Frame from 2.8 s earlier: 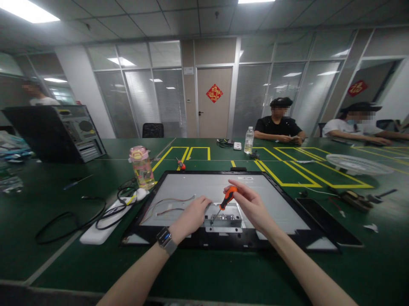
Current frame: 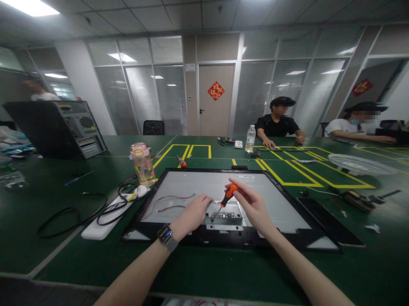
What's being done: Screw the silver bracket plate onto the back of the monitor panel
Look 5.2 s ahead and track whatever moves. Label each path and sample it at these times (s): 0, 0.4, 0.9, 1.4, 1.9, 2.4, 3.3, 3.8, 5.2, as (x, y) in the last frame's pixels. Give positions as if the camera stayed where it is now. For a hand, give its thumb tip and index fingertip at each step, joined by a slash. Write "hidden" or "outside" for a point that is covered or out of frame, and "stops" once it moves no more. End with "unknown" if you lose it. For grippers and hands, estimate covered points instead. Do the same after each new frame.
right hand: (235, 192)/(229, 180) (233, 193)/(229, 183) (238, 189)/(231, 184) (237, 191)/(232, 188) (236, 191)/(229, 184) (235, 192)/(228, 183) (237, 191)/(230, 178) (234, 192)/(230, 181) (236, 190)/(231, 187)

